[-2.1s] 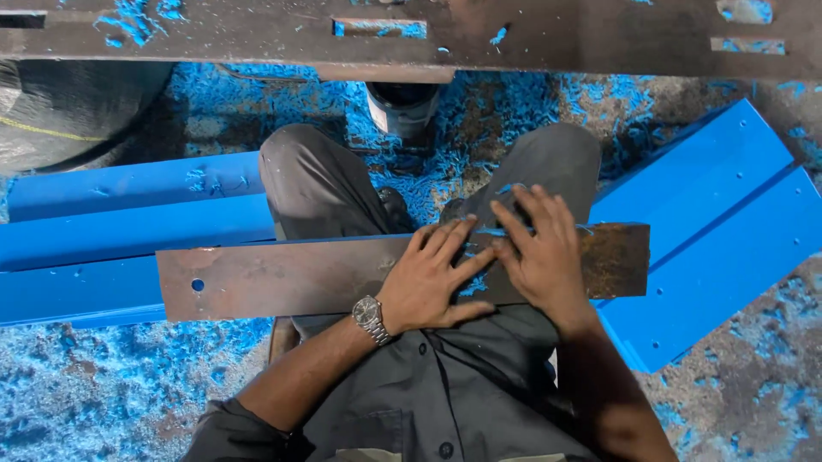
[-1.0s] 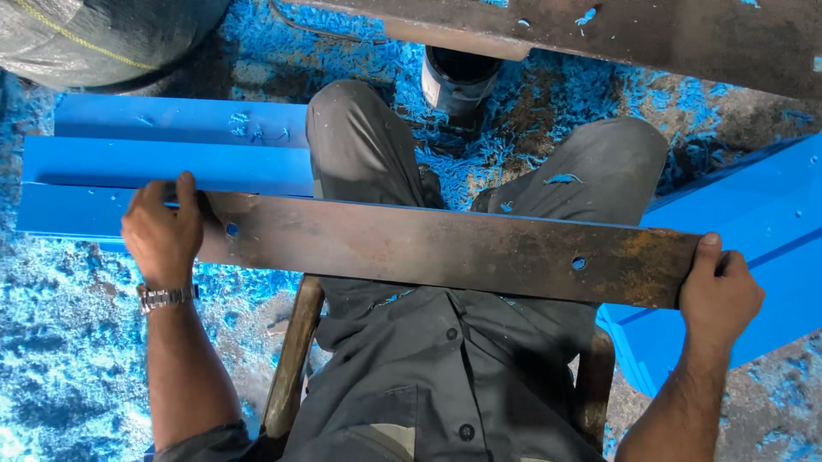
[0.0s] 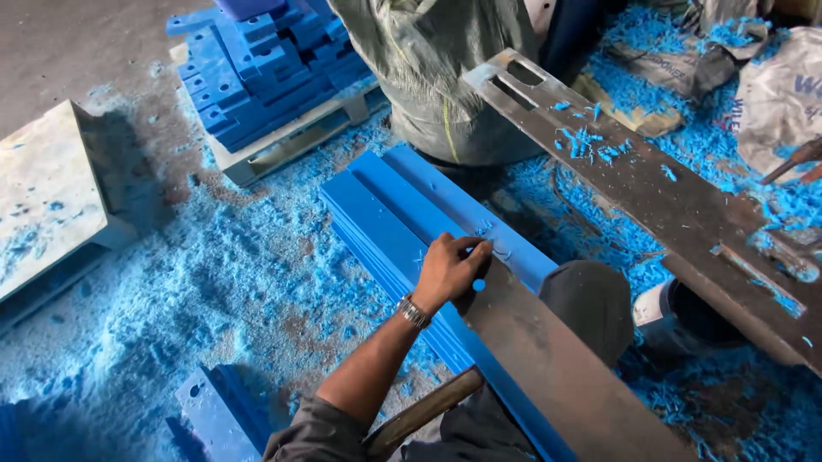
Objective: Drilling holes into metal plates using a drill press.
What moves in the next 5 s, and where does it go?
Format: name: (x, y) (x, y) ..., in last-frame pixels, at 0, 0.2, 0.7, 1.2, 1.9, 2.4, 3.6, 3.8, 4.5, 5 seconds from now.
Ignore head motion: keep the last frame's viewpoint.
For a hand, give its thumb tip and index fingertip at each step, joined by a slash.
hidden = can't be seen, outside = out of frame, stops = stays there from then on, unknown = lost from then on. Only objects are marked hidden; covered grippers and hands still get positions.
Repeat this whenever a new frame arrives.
rusty metal template plate with two holes: (584, 391) (636, 386) (667, 395) (694, 389) (694, 389) (694, 389) (694, 389) (694, 389) (694, 389) (678, 378)
long blue plastic strip: (527, 413) (527, 413) (527, 413) (600, 424) outside outside outside outside outside hidden
left hand: (487, 245)/(482, 241) (503, 222)/(491, 220) (482, 228)/(474, 217) (458, 210)/(441, 224) outside outside outside outside outside (465, 304)/(458, 290)

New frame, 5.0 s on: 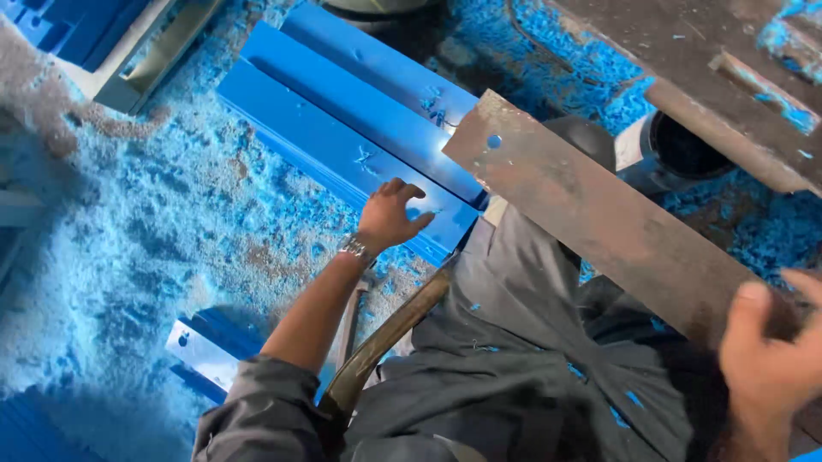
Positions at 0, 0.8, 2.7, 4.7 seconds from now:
rusty metal template plate with two holes: (664, 245) (624, 239) (714, 265) (619, 326)
long blue plastic strip: (340, 154) (312, 175) (606, 350) (649, 295)
left hand: (430, 208)/(420, 194) (389, 277)/(431, 222) (523, 149)/(510, 110) (406, 172)/(398, 173)

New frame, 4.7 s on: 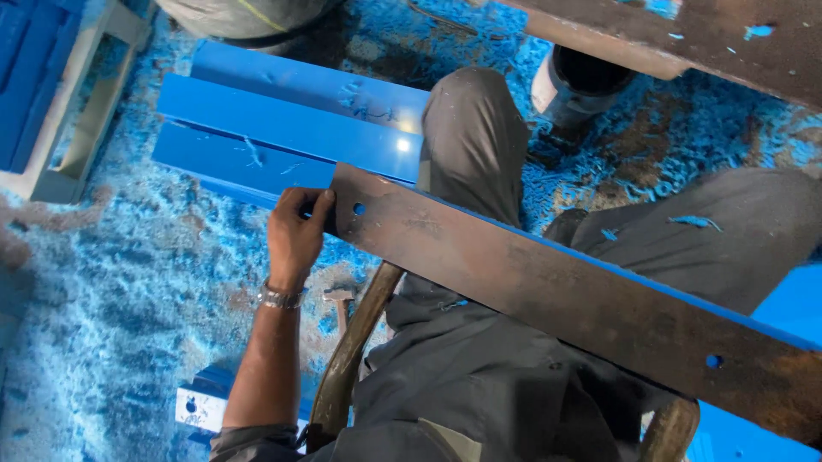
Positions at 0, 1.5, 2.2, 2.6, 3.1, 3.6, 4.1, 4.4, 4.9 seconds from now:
rusty metal template plate with two holes: (565, 293) (527, 281) (503, 170) (485, 166) (489, 162) (480, 152) (484, 155) (507, 135) (511, 107)
left hand: (325, 194)/(320, 196) (305, 160)/(297, 194) (246, 115)/(256, 159) (237, 134)/(243, 166) (541, 190)/(562, 113) (553, 168)/(573, 88) (552, 180)/(587, 90) (574, 152)/(608, 58) (590, 94)/(610, 0)

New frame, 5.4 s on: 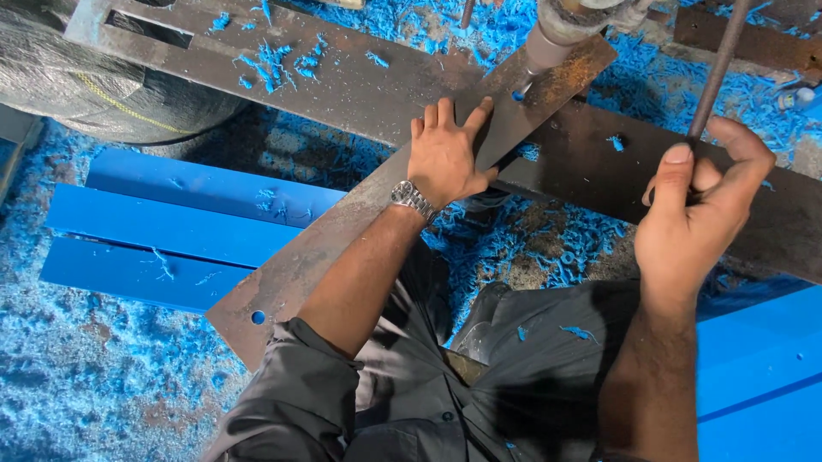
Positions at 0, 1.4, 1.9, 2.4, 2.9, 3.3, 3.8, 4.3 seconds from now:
drill press feed handle with metal spokes: (719, 71) (686, 79) (686, 70) (677, 67) (681, 60) (678, 55) (680, 42) (683, 14)
right hand: (676, 147)/(707, 139) (623, 140)/(615, 151) (619, 123)/(630, 123) (618, 117)/(634, 123) (624, 103)/(658, 97) (627, 89)/(665, 82) (629, 69)/(677, 59) (648, 40)/(698, 23)

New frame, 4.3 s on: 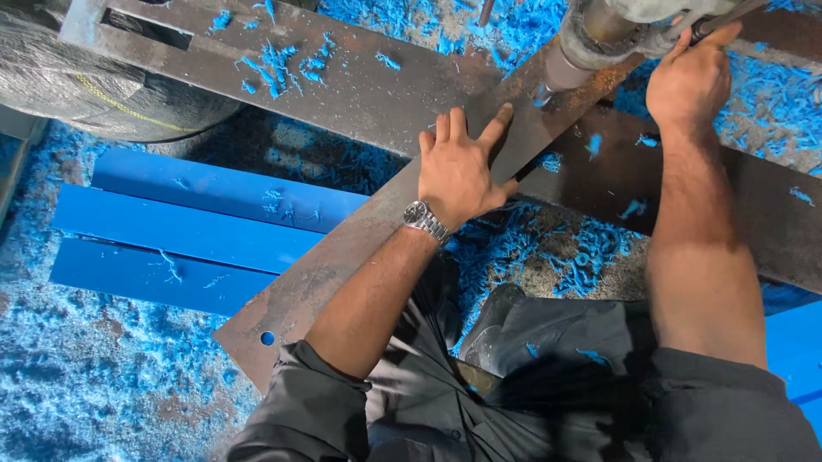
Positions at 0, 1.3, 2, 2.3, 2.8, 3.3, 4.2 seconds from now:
drill press feed handle with metal spokes: (726, 17) hidden outside (812, 35) (805, 48) (796, 51) (790, 58)

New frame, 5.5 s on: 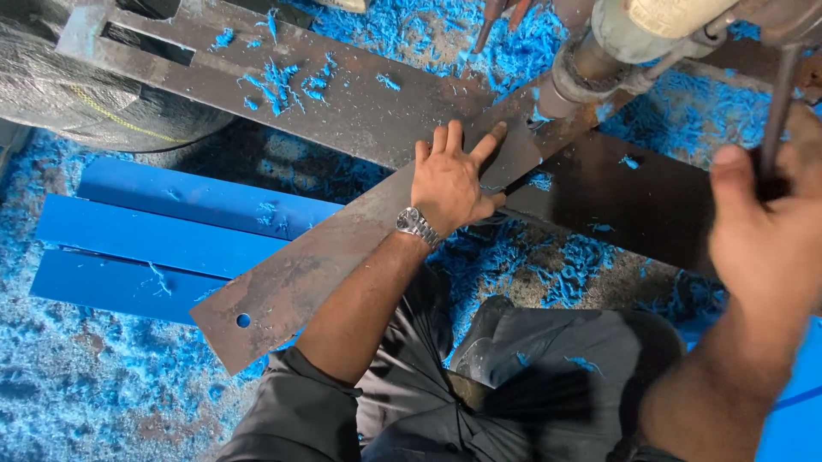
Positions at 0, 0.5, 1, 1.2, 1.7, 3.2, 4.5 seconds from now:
rusty metal template plate with two holes: (411, 214) (418, 218) (420, 229) (427, 233) (423, 310) (443, 383) (447, 314)
drill press feed handle with metal spokes: (778, 109) (758, 115) (744, 118) (740, 119) (691, 144) stops
left hand: (501, 201)/(504, 119) (507, 208)/(511, 127) (504, 218)/(514, 137) (511, 237)/(528, 158) (508, 346)/(552, 287) outside/(427, 448) (271, 173)/(246, 172)

